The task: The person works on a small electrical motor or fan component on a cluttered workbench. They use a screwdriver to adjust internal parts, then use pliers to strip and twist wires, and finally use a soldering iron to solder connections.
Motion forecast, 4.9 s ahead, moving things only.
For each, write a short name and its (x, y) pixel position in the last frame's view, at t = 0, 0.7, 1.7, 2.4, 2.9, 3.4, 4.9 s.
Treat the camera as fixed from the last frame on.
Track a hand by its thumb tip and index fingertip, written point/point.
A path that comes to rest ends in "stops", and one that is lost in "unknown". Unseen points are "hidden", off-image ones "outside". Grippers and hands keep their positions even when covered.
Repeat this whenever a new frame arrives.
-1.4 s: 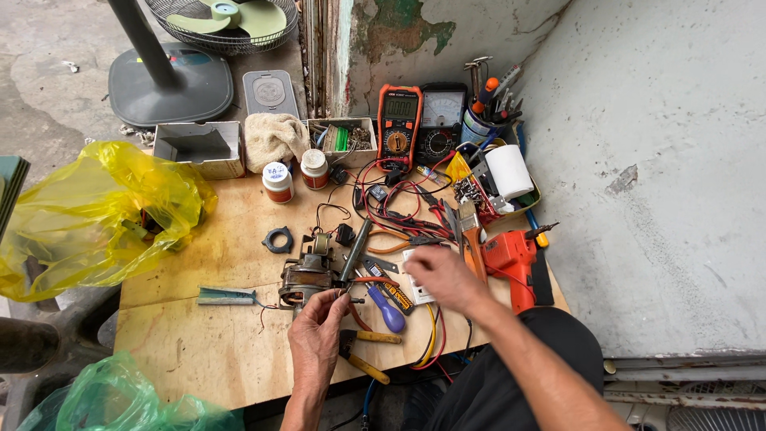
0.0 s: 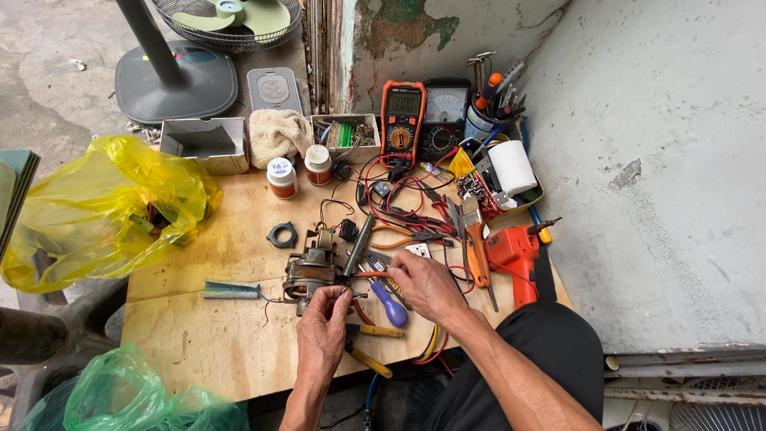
orange utility knife: (476, 254) (476, 254) (476, 254) (471, 230) (419, 259) (348, 331) (376, 340)
right hand: (393, 269)/(395, 277) (391, 304)/(386, 277) (442, 258)/(442, 251) (462, 241)/(466, 245) (427, 258)/(421, 239) (351, 306)/(342, 287) (354, 311)/(343, 295)

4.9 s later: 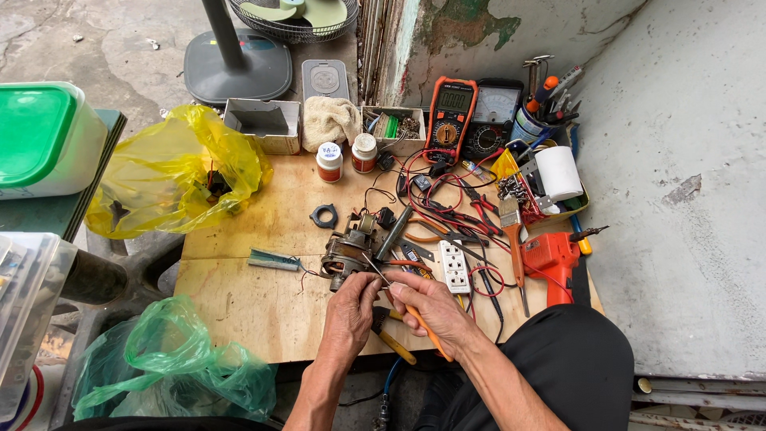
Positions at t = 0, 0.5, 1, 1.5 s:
orange utility knife: (416, 315) (427, 324) (479, 252) (515, 232)
left hand: (377, 283)/(382, 285) (385, 290)/(381, 278) (369, 276)/(371, 274) (356, 270)/(366, 287)
right hand: (393, 290)/(382, 274) (401, 290)/(392, 271) (466, 253)/(466, 241) (461, 200)/(479, 172)

